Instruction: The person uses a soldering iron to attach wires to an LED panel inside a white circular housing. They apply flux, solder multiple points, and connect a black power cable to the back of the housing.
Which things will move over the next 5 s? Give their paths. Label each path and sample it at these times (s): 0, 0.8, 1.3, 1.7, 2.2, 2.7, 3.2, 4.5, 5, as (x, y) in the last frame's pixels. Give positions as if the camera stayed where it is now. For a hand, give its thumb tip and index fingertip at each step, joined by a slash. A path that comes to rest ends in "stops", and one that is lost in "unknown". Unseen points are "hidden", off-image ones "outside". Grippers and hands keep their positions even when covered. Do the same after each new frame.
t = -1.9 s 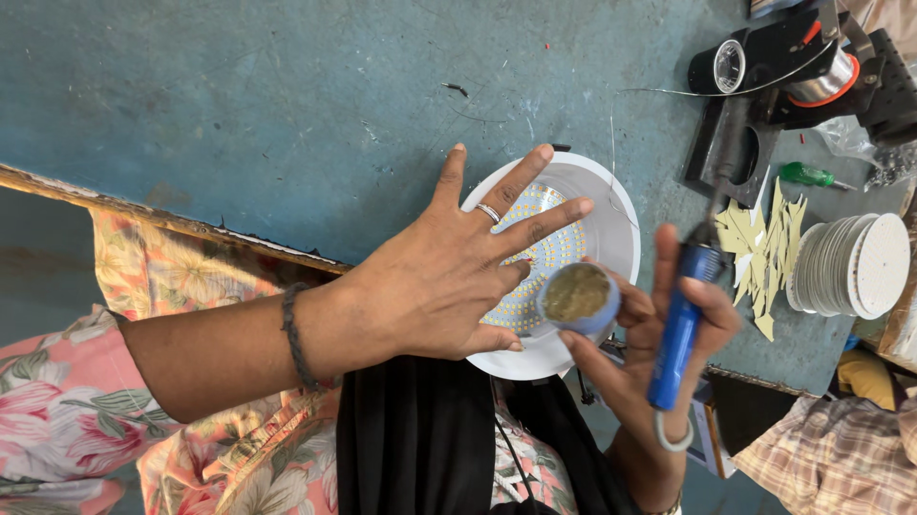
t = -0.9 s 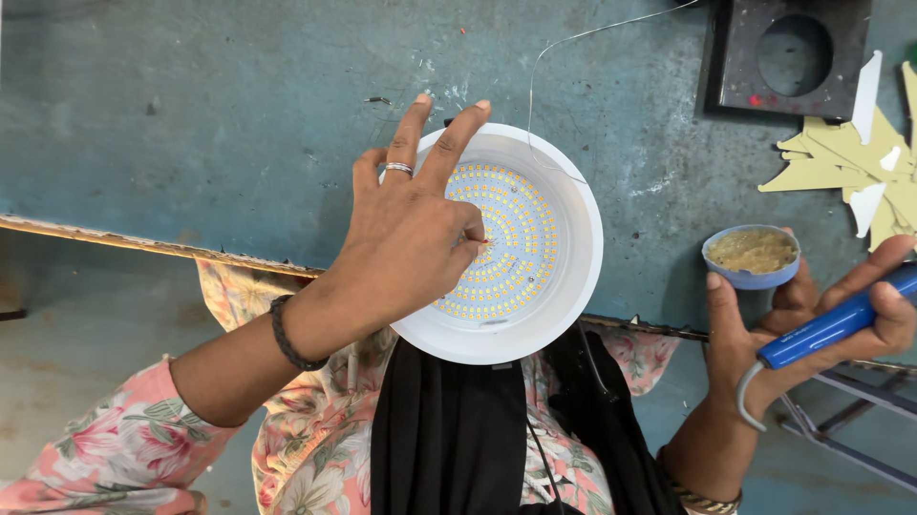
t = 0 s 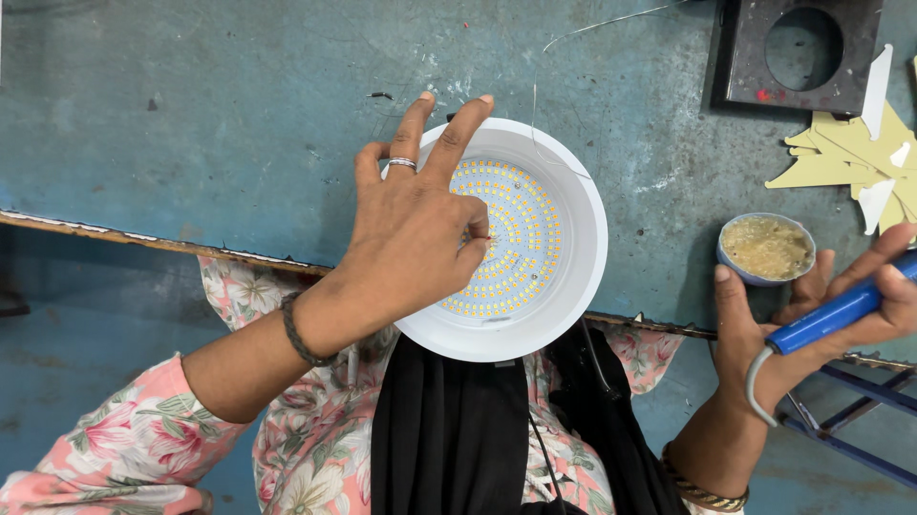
blue-handled soldering iron: (896, 275) (903, 315) (769, 340) (702, 364) (678, 336) (674, 338) (667, 325) (672, 313) (755, 311)
small blue flux cup: (765, 249) (746, 244) stops
right hand: (719, 280)/(862, 280) (748, 329)/(867, 353) (792, 450)/(842, 383) (702, 368)/(710, 337) (646, 320)/(668, 303) (640, 318)/(663, 302) (631, 305)/(642, 292) (625, 294)/(631, 271) (797, 296)/(816, 274)

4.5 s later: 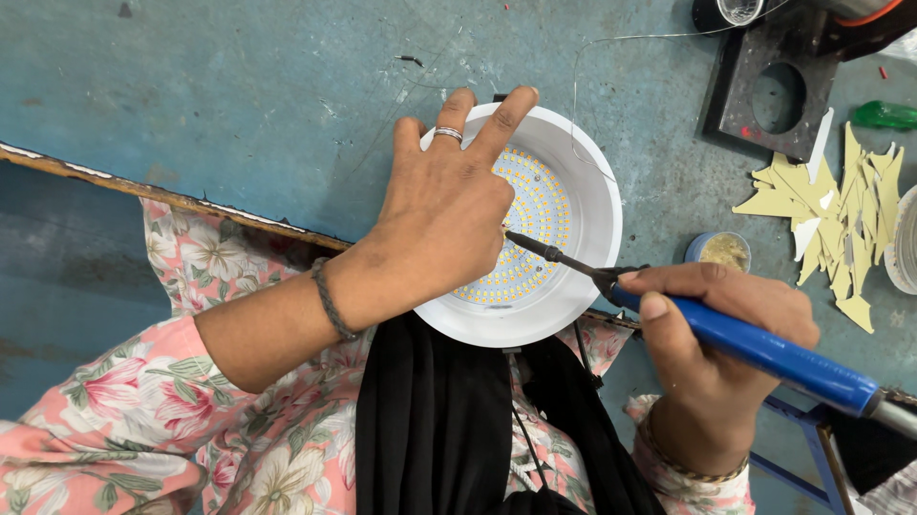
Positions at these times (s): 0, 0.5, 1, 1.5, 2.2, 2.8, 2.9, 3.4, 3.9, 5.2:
blue-handled soldering iron: (681, 312) (745, 315) (789, 274) (793, 308) (743, 310) (743, 307) (743, 307) (742, 306) (761, 396) (706, 338)
thin silver solder wire: (593, 42) (593, 42) (593, 42) (608, 40) (647, 98) (655, 112) (654, 113) (655, 109) (572, 36) (572, 36)
left hand: (468, 223)/(468, 220) (470, 224)/(470, 222) (502, 228)/(503, 220) (559, 143)/(578, 119) (612, 202)/(615, 193) (646, 233)/(640, 222) (648, 233)/(642, 222) (644, 227)/(636, 217) (500, 212)/(565, 149) (482, 216)/(533, 157)
right hand: (643, 291)/(644, 272) (784, 305)/(796, 289) (853, 325)/(814, 286) (870, 351)/(809, 313) (793, 325)/(766, 298) (788, 318)/(763, 296) (788, 318)/(763, 296) (785, 316)/(759, 296) (849, 434)/(820, 408) (758, 338)/(784, 335)

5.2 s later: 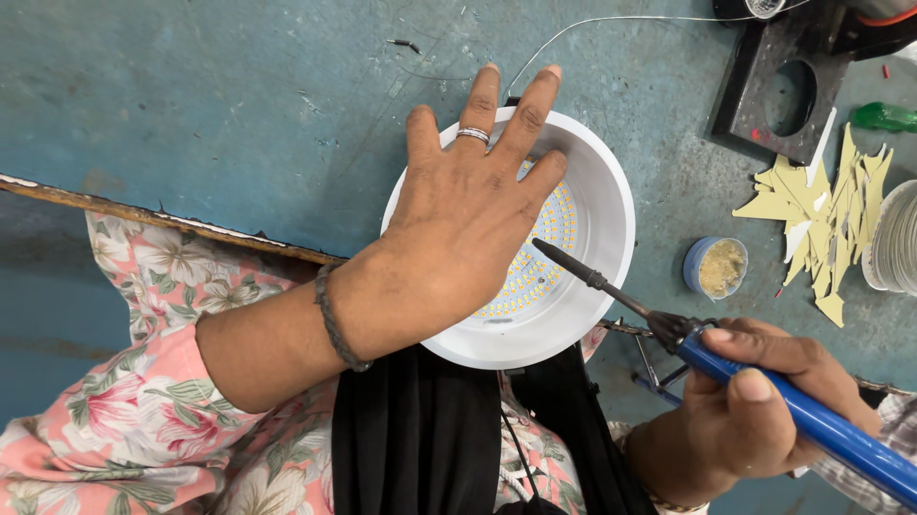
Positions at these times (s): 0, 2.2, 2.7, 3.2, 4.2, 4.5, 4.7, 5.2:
blue-handled soldering iron: (709, 355) (802, 453) (811, 397) (898, 281) hidden hidden hidden outside
white round LED housing: (507, 239) hidden outside hidden hidden hidden hidden hidden
white round LED housing: outside outside outside (491, 6) (471, 200) (477, 208) (485, 213) (477, 202)
right hand: (764, 361)/(785, 354) (769, 468)/(750, 420) (799, 427)/(784, 385) (881, 325)/(877, 291) (594, 247)/(606, 213) (478, 230)/(498, 192) (476, 222)/(493, 208) (470, 188)/(488, 187)

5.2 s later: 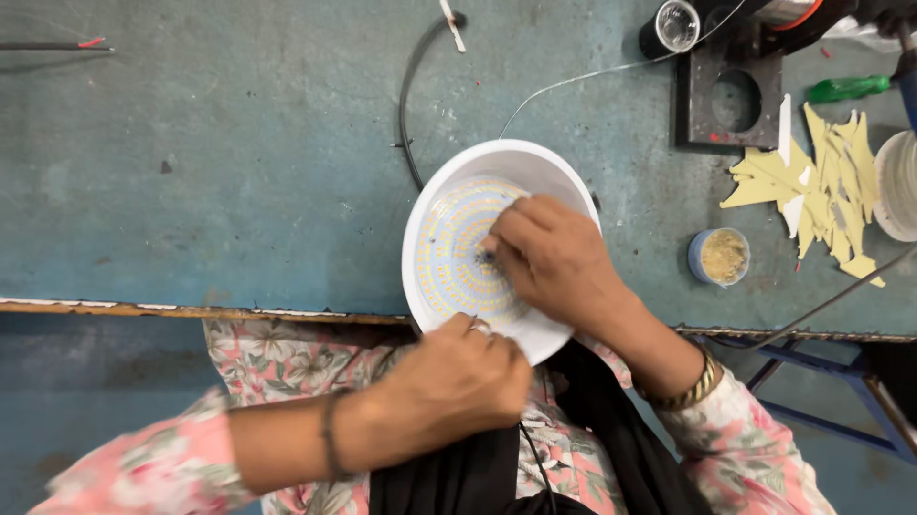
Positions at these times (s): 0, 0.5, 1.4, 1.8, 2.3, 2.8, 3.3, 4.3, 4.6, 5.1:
white round LED housing: (500, 253) (500, 246) (483, 253) (486, 232) (492, 231) (496, 233) (503, 228) (468, 257) (469, 256) (470, 236)
black power cable: (404, 97) (359, 127) (337, 136) (315, 151) (313, 151) (316, 151) (320, 162) (300, 131) (289, 145) (407, 55)
left hand: (501, 379)/(486, 369) (545, 357)/(532, 330) (482, 254)/(485, 253) (489, 235)/(484, 235) (488, 237)/(480, 238) (495, 234)/(495, 225) (494, 230)/(489, 227) (463, 259)/(453, 252) (441, 263)/(437, 263) (426, 255)/(427, 250)
right hand: (491, 244)/(505, 240) (583, 217)/(590, 206) (562, 210)/(578, 152) (515, 253)/(519, 242) (505, 241)/(510, 231) (526, 242)/(527, 226) (580, 224)/(637, 150) (487, 248)/(472, 217) (496, 227)/(488, 197) (497, 196)/(469, 160)

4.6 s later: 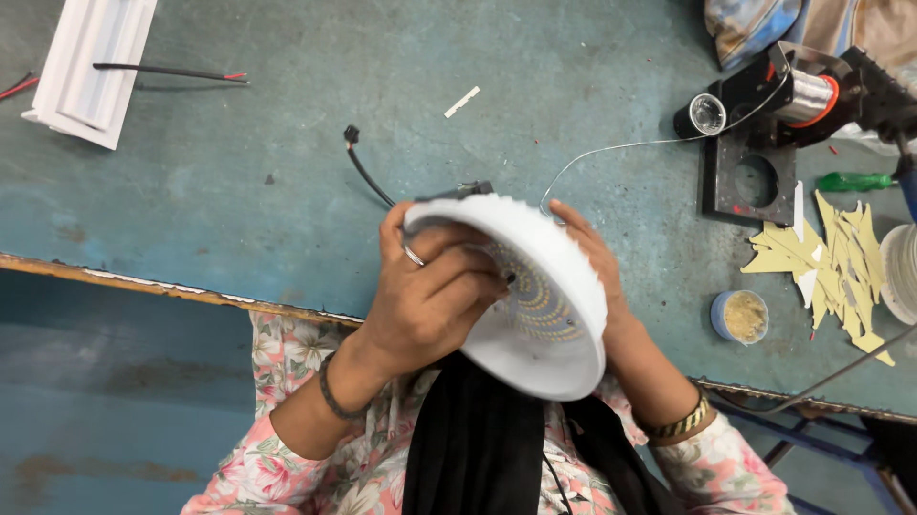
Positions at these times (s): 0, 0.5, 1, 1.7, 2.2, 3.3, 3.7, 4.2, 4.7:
white round LED housing: (509, 293) (514, 275) (495, 251) (490, 258) (489, 255) (490, 266) (461, 280) (460, 293) (482, 309)
black power cable: (367, 177) (470, 113) (495, 78) (451, 92) (436, 98) (454, 105) (490, 137) (491, 138) (545, 126)
left hand: (493, 293)/(492, 292) (476, 286)/(479, 281) (478, 266)/(473, 261) (481, 266)/(483, 264) (490, 265)/(484, 261) (477, 265)/(479, 262) (456, 269)/(457, 262) (457, 291)/(456, 282) (470, 296)/(473, 293)
right hand: (532, 270)/(529, 242) (537, 242)/(517, 207) (613, 190)/(630, 151) (571, 267)/(564, 208) (536, 267)/(553, 214) (564, 274)/(567, 202) (569, 247)/(562, 210) (501, 260)/(485, 248) (501, 240)/(489, 234)

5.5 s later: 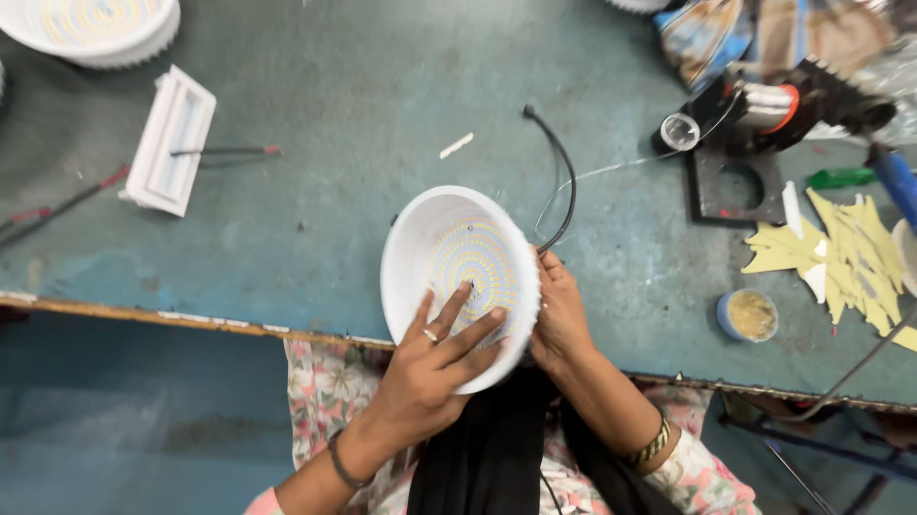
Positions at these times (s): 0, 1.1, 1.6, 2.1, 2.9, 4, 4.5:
white round LED housing: (460, 288) (462, 264) (469, 275) (470, 276) (472, 279) (464, 282) (472, 285)
black power cable: (570, 179) (691, 283) (662, 302) (658, 299) (659, 283) (640, 304) (637, 308)
left hand: (473, 369)/(494, 340) (393, 285)/(419, 268) (462, 318)/(446, 274) (465, 322)/(449, 277) (466, 332)/(446, 287) (450, 338)/(428, 290) (466, 352)/(443, 306)
right hand: (537, 254)/(520, 251) (607, 303)/(595, 286) (573, 305)/(572, 288) (559, 306)/(557, 289) (553, 302)/(551, 288) (517, 313)/(529, 300) (528, 316)/(537, 303)

